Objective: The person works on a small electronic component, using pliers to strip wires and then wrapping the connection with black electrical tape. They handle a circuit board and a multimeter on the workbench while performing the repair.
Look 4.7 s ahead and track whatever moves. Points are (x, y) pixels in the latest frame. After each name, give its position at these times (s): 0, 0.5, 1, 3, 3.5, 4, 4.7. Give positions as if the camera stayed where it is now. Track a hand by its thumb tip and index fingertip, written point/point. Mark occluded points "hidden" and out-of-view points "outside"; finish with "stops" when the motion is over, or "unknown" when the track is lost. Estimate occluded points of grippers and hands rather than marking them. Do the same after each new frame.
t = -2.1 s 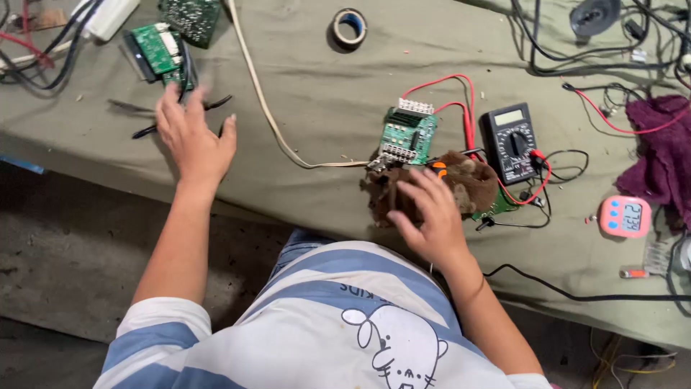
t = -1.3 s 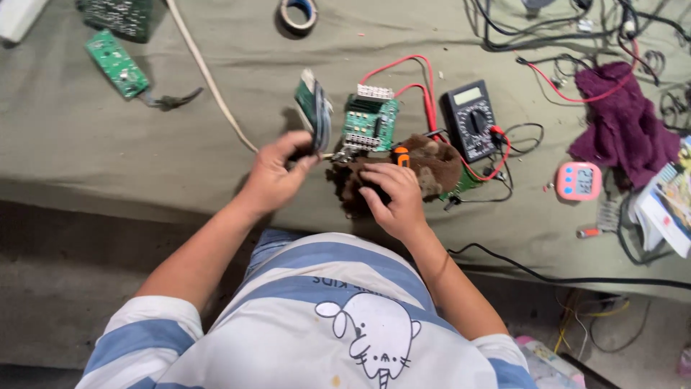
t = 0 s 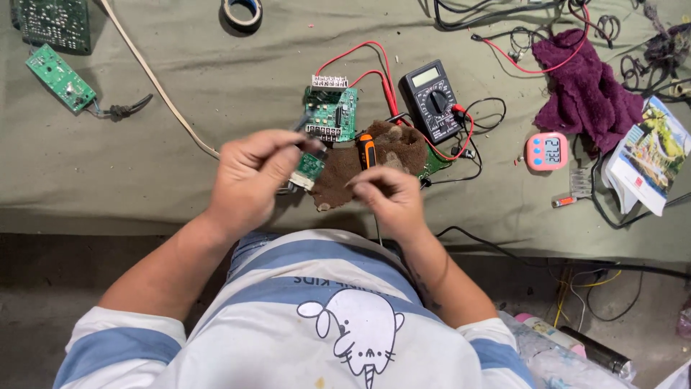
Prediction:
small green circuit board with heatsink and black wires: (307, 170) (350, 191) (345, 190) hidden hidden (238, 183) (321, 221)
orange and black screwdriver: (367, 153) (367, 153) (367, 153) (367, 153) (397, 147) (496, 148) (500, 153)
left hand: (297, 147)/(305, 137) (345, 188)/(350, 200) (351, 191)/(359, 186) unknown
right hand: (352, 186)/(352, 183) (357, 195)/(356, 186) (364, 194)/(362, 189) (432, 156)/(436, 159) (395, 177)/(408, 144) (488, 162)/(501, 150) (354, 208)/(354, 197)

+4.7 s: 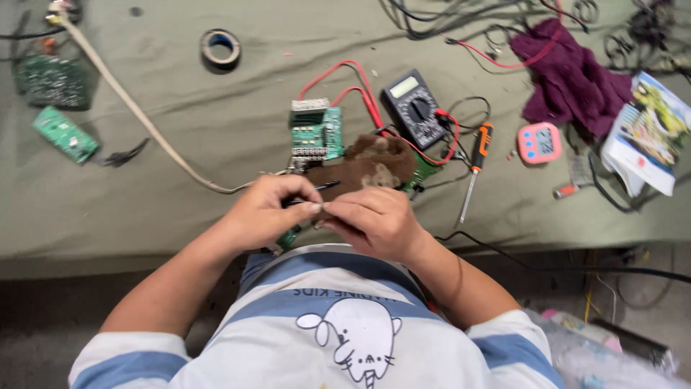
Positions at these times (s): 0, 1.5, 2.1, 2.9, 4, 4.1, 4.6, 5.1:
small green circuit board with heatsink and black wires: (289, 234) (319, 211) (333, 213) (315, 181) (318, 182) (313, 175) (316, 231) (312, 230)
left hand: (316, 208)/(320, 207) (317, 199)/(319, 214) (325, 209)/(331, 220) (331, 223)/(320, 229) (329, 216)/(334, 219) (332, 217)/(330, 222) (330, 203)/(333, 217) (329, 203)/(336, 217)
right hand: (326, 218)/(325, 208) (340, 204)/(335, 198) (340, 209)/(335, 205) (338, 221)/(341, 232) (338, 210)/(339, 215) (341, 213)/(346, 223) (332, 225)/(339, 200) (336, 211)/(335, 203)

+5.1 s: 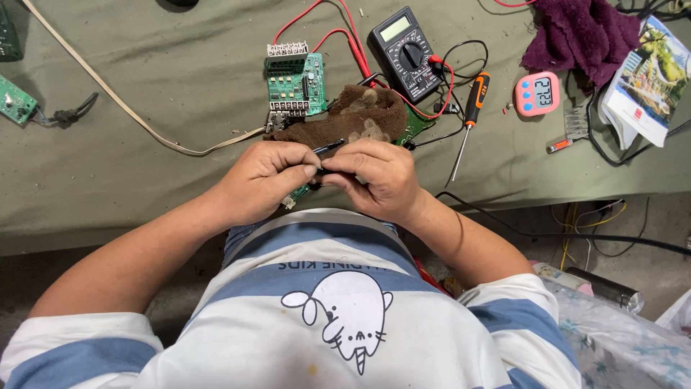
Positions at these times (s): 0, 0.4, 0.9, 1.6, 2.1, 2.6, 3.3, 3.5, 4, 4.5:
small green circuit board with heatsink and black wires: (298, 194) (305, 173) (317, 188) (308, 195) (315, 189) (76, 89) (144, 111) (141, 111) (137, 109) (132, 107)
roll of black electrical tape: (178, 3) (178, 3) (178, 3) (178, 3) (178, 3) (178, 3) (178, 3) (178, 3) (178, 3) outside
left hand: (316, 164)/(325, 179) (320, 169)/(328, 161) (316, 165)/(319, 169) (315, 174)/(320, 190) (308, 173)/(313, 183) (58, 138)/(76, 129) (262, 150)/(257, 155) (264, 151)/(258, 156) (259, 148)/(256, 150) (255, 144)/(254, 139)
right hand: (325, 174)/(323, 164) (330, 169)/(329, 166) (329, 170)/(330, 161) (336, 176)/(330, 171) (336, 175)/(335, 163) (354, 148)/(356, 143) (338, 151)/(338, 146) (338, 150)/(338, 146) (193, 32)/(194, 20) (203, 16)/outside

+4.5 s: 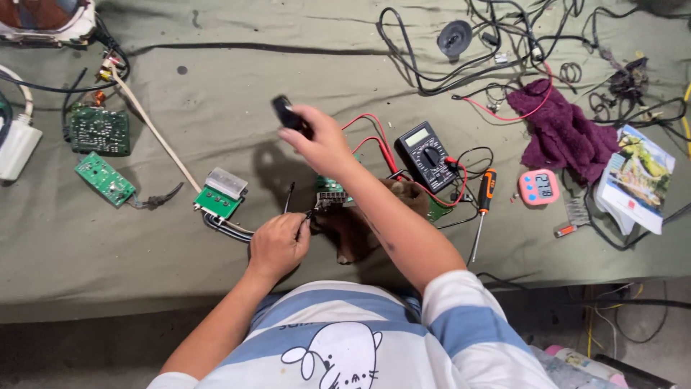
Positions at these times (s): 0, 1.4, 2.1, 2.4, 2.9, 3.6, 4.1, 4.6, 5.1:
small green circuit board with heatsink and black wires: (220, 196) (226, 194) (230, 196) (236, 203) stops
roll of black electrical tape: (289, 116) (391, 202) (389, 219) (382, 216) (371, 232) (369, 226) (366, 224) (360, 225) (360, 228)
left hand: (305, 224)/(305, 220) (308, 221)/(307, 218) (314, 219)/(308, 209) (329, 239)/(328, 216) (370, 251)/(358, 236) (367, 250)/(363, 247) (352, 237)/(353, 232) (341, 239)/(336, 237) (343, 243)/(342, 244)
right hand: (282, 132)/(285, 114) (404, 222)/(377, 219) (397, 234)/(372, 240) (383, 241)/(363, 231) (364, 255)/(355, 246) (364, 246)/(359, 242) (356, 243)/(361, 240) (347, 246)/(356, 238) (352, 251)/(356, 245)

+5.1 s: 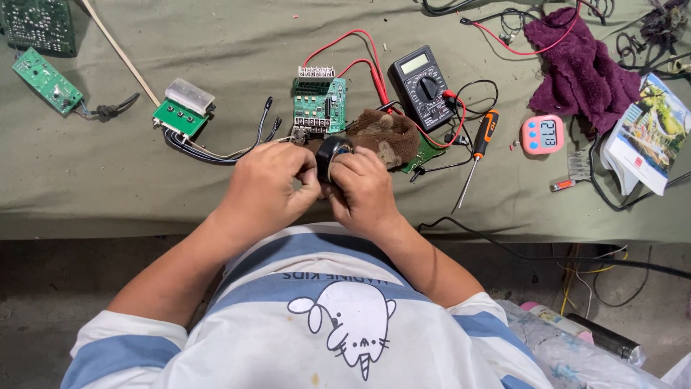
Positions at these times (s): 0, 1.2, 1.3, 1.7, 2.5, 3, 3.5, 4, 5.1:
small green circuit board with heatsink and black wires: (184, 109) (184, 109) (184, 109) (184, 109) (184, 109) (185, 110) (172, 103) (227, 126) (246, 128)
roll of black electrical tape: (334, 158) (336, 159) (336, 158) (330, 158) (331, 149) (365, 144) (361, 139) (330, 144) (306, 146)
left hand: (310, 170)/(309, 170) (315, 158)/(316, 167) (317, 163)/(318, 172) (302, 152)/(301, 150) (311, 159)/(314, 159) (270, 142)/(267, 136) (238, 122)/(237, 121) (288, 145)/(292, 140) (318, 159)/(318, 157)
right hand: (324, 184)/(328, 177) (324, 182)/(336, 185) (325, 182)/(338, 187) (322, 178)/(334, 166) (331, 168)/(340, 135) (362, 154)/(365, 129) (364, 153)/(365, 128) (345, 165)/(341, 147) (320, 179)/(317, 145)

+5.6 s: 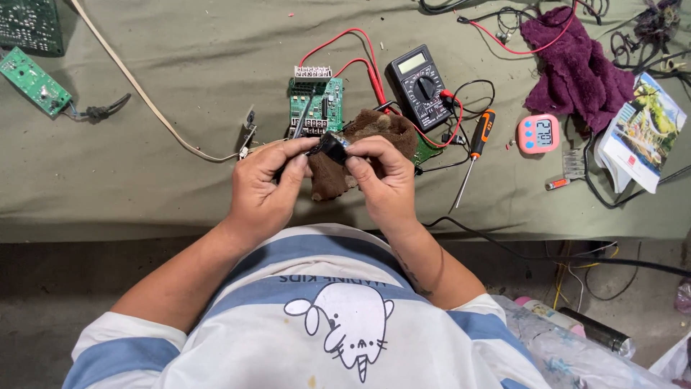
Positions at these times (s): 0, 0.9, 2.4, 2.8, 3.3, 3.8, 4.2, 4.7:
small green circuit board with heatsink and black wires: (247, 131) (254, 133) (255, 130) (256, 129) (263, 127) (262, 124) (265, 127) (260, 132)
roll of black electrical tape: (334, 148) (322, 138) (324, 137) (321, 137) (323, 145) (318, 144) (328, 143) (334, 143)
left hand: (302, 155)/(316, 141) (320, 158)/(325, 153) (328, 167)/(327, 164) (324, 162)/(327, 162) (323, 162)/(326, 164) (320, 158)/(326, 161) (320, 160)/(325, 163) (318, 167)/(332, 155)
right hand: (348, 157)/(347, 151) (338, 152)/(343, 148) (339, 159)/(338, 161) (334, 169)/(336, 154) (333, 169)/(334, 153) (331, 169)/(331, 150) (329, 168)/(329, 158) (339, 165)/(341, 160)

